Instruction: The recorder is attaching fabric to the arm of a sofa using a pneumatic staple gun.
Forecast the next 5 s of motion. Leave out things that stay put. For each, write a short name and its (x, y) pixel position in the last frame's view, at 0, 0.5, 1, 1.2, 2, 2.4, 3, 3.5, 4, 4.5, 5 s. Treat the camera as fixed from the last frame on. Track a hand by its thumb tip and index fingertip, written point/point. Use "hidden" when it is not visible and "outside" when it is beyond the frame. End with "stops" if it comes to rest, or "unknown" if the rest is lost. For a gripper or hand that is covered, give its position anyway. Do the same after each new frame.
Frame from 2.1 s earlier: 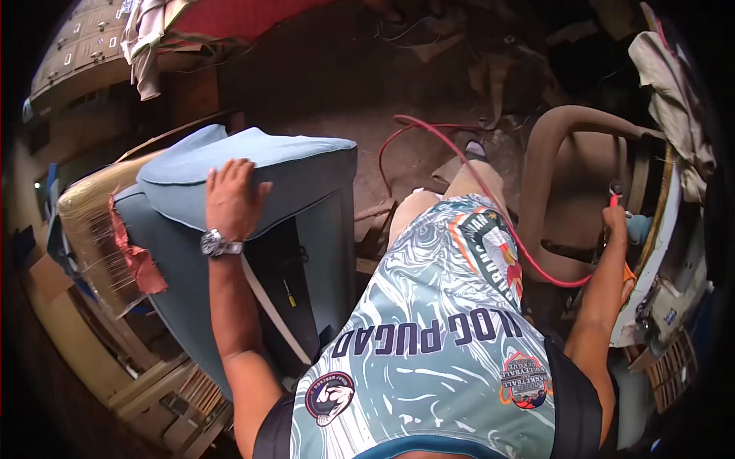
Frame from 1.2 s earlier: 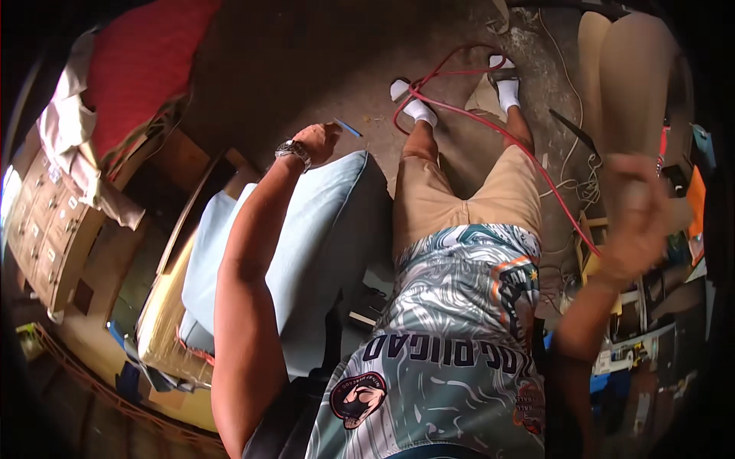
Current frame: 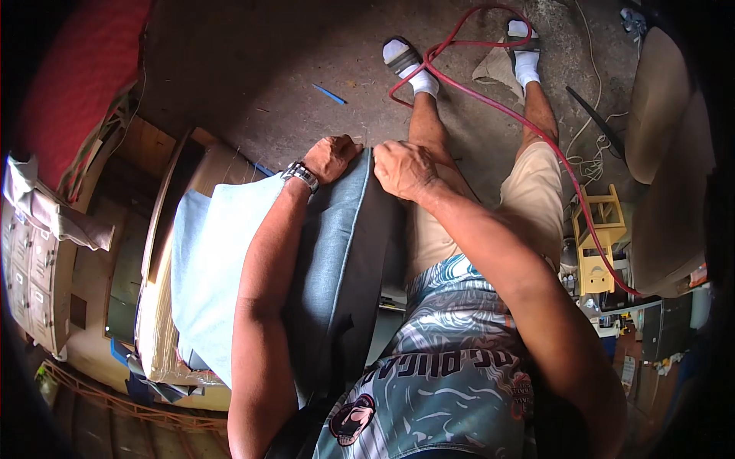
red and silver pneumatic staple gun with air hose: (684, 162) (684, 162) (684, 162) (684, 162) (684, 162) (684, 162) (684, 162) (684, 162) (684, 162) (684, 162) (702, 251)
light blue upholstery fabric: (299, 258) (302, 258) (296, 254) (293, 264) (294, 256) (294, 255) (300, 247) (299, 249) (307, 250) (309, 218) (297, 250)
left hand: (355, 153)/(358, 149) (356, 142)/(350, 144) (341, 144)/(337, 145) (357, 172)/(338, 167) (334, 144)/(326, 147) (338, 136)/(323, 142) (341, 131)/(325, 140) (375, 157)/(341, 160) (371, 154)/(362, 151) (356, 142)/(344, 134) (340, 148)/(344, 145)
right hand: (379, 158)/(383, 156) (419, 125)/(418, 134) (377, 147)/(372, 149) (384, 169)/(378, 168) (360, 139)/(369, 141) (355, 114)/(365, 140) (354, 106)/(360, 133) (354, 107)/(360, 129) (369, 85)/(376, 100) unknown

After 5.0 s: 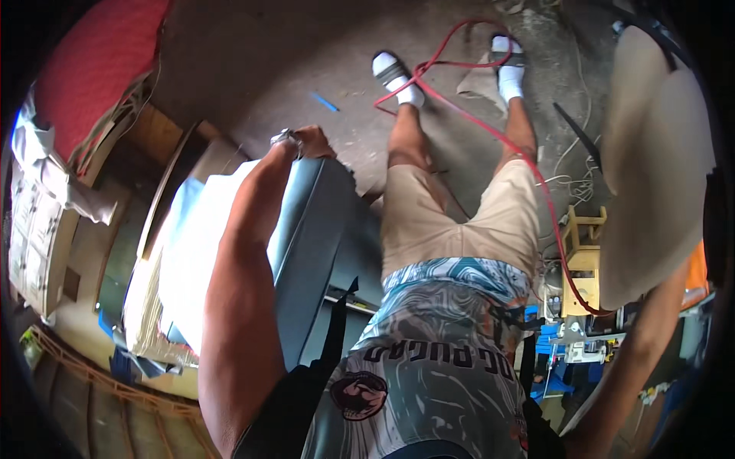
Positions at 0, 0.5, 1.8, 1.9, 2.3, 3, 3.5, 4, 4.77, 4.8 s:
red and silver pneumatic staple gun with air hose: (683, 351) (639, 430) (377, 145) (378, 147) (378, 143) (375, 134) (447, 75) (439, 81) (477, 75) (477, 77)
light blue upholstery fabric: (276, 247) (278, 251) (279, 244) (280, 241) (285, 236) (277, 234) (251, 237) (228, 267) (236, 275) (236, 275)
left hand: (323, 159)/(328, 156) (342, 149)/(330, 143) (333, 167)/(336, 166) (332, 161)/(333, 161) (326, 147)/(324, 147) (302, 116)/(303, 116) (327, 176)/(324, 162) (352, 241)/(346, 223) (238, 285)/(234, 280) (240, 283)/(236, 280)

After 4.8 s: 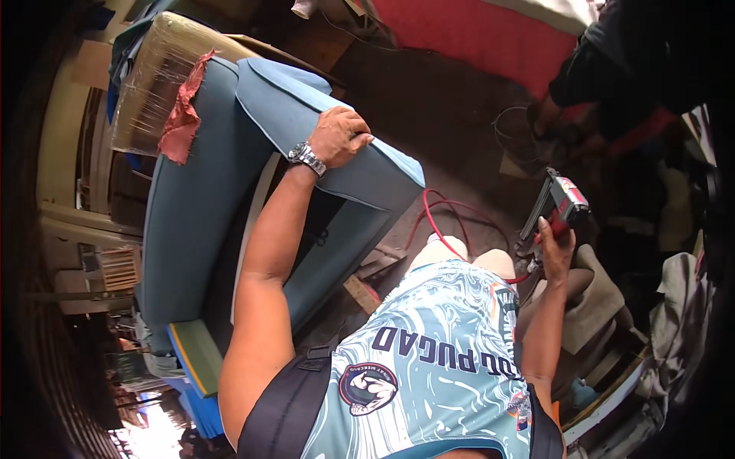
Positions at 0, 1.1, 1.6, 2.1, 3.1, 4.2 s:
red and silver pneumatic staple gun with air hose: (557, 209) (451, 135) (394, 113) (392, 116) (459, 98) (399, 20)
light blue upholstery fabric: (327, 138) (335, 124) (329, 125) (336, 126) (323, 122) (308, 112)
left hand: (367, 136)/(363, 133) (373, 191)/(362, 197) (365, 186)/(346, 193) (364, 185)/(355, 196) (363, 173)/(329, 162) (307, 85)/(273, 79)
right hand: (543, 221)/(549, 219) (446, 149)/(452, 144) (398, 137)/(403, 126) (397, 141)/(399, 125) (475, 144)/(471, 135) (424, 49)/(425, 49)

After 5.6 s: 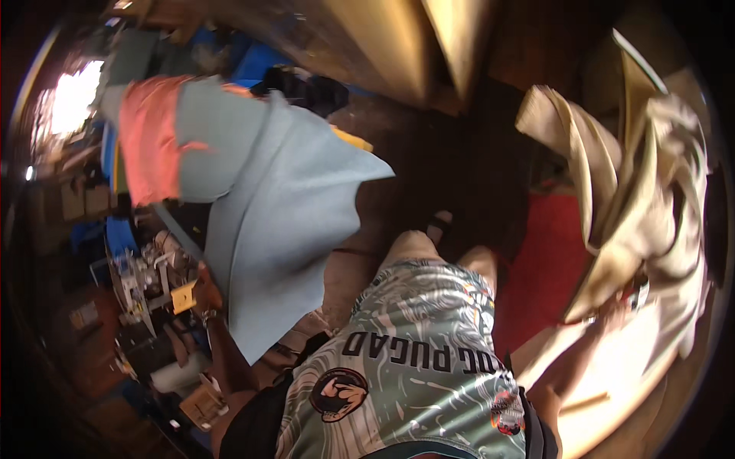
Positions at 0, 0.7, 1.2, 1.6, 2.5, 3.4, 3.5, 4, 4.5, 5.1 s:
red and silver pneumatic staple gun with air hose: (626, 301) (593, 327) (568, 344) stops
light blue upholstery fabric: (287, 218) (283, 234) (285, 240) (283, 223) (296, 210) (255, 186) (250, 185) (242, 220) (222, 227) (225, 207)
left hand: (201, 264)/(207, 268) (242, 233)/(219, 224) (250, 255)/(234, 230) (250, 271)/(233, 236) (314, 181)/(316, 154) (383, 174)/(380, 176) (385, 158)/(381, 160) (369, 226)/(363, 228) (357, 223)/(349, 226) (363, 211)/(359, 215)
right hand: (616, 289)/(621, 301) (558, 239)/(576, 234) (584, 262)/(602, 260) (499, 306)/(516, 297) (454, 291)/(462, 285) (420, 258)/(421, 253) (407, 246)/(411, 243) (405, 187)/(401, 187) (365, 156)/(363, 159) (405, 164)/(406, 168)

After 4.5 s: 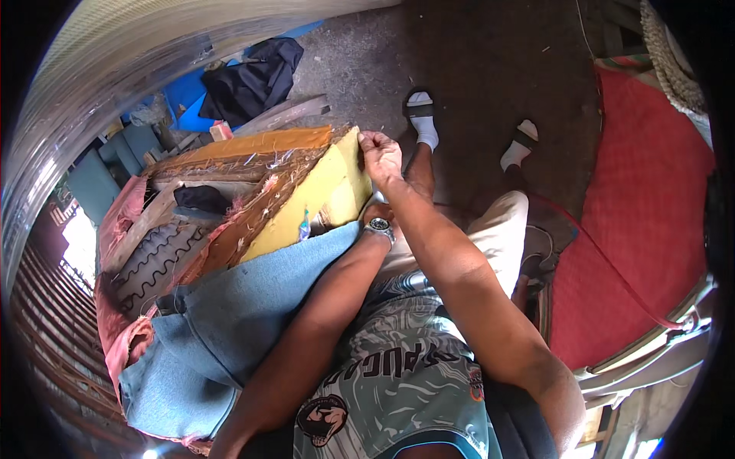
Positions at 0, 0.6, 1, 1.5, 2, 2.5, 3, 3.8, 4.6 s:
red and silver pneumatic staple gun with air hose: (689, 325) (689, 325) (689, 325) (689, 325) (689, 325) (689, 325) (689, 325) (689, 325) (640, 346)
light blue upholstery fabric: (270, 293) (257, 280) (258, 225) (301, 245) (321, 252) (302, 259) (308, 249) (320, 234) (303, 177)
left hand: (401, 212)/(394, 215) (400, 205)/(398, 207) (408, 173)/(406, 163) (372, 125)/(365, 123) (400, 128)/(388, 129) (362, 123)/(352, 125) (347, 107)/(338, 112) (345, 108)/(337, 115) (327, 110)/(322, 110)
right hand: (360, 135)/(360, 137) (421, 109)/(426, 110) (455, 179)/(453, 177) (455, 169)/(454, 160) (399, 140)/(392, 143) (380, 116)/(372, 132) (357, 87)/(352, 109) (358, 88)/(357, 106) (661, 350)/(643, 347)

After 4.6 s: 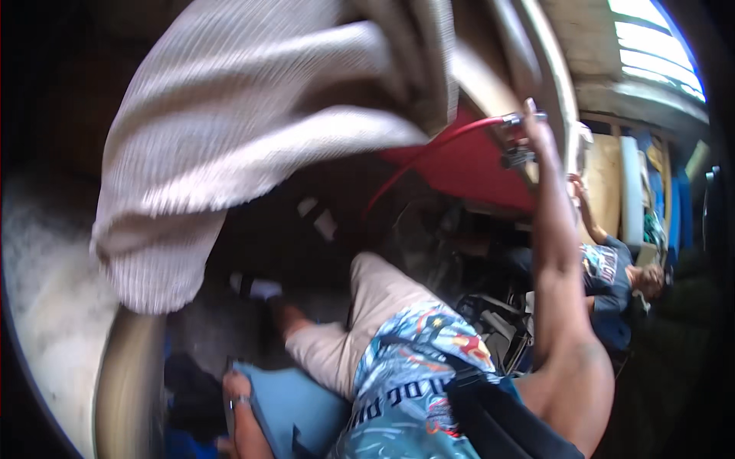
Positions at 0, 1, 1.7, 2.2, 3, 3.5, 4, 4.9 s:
red and silver pneumatic staple gun with air hose: (520, 135) (240, 353) (241, 376) (248, 369) (343, 192) (349, 204) (351, 225) (352, 223)
light blue upholstery fabric: (293, 407) (328, 415) (333, 415) (335, 415) (369, 438) stops
left hand: (240, 376)/(239, 379) (252, 369)/(254, 372) (262, 374)/(257, 366) (261, 371)/(258, 367) (406, 337)/(402, 326) outside outside (465, 450)/(464, 453)
right hand: (528, 105)/(524, 127) (231, 356)/(260, 352) (216, 380)/(249, 371) (235, 377)/(258, 363) (362, 205)/(349, 191) (381, 222)/(370, 207) (383, 237)/(376, 223) (380, 240)/(371, 221)

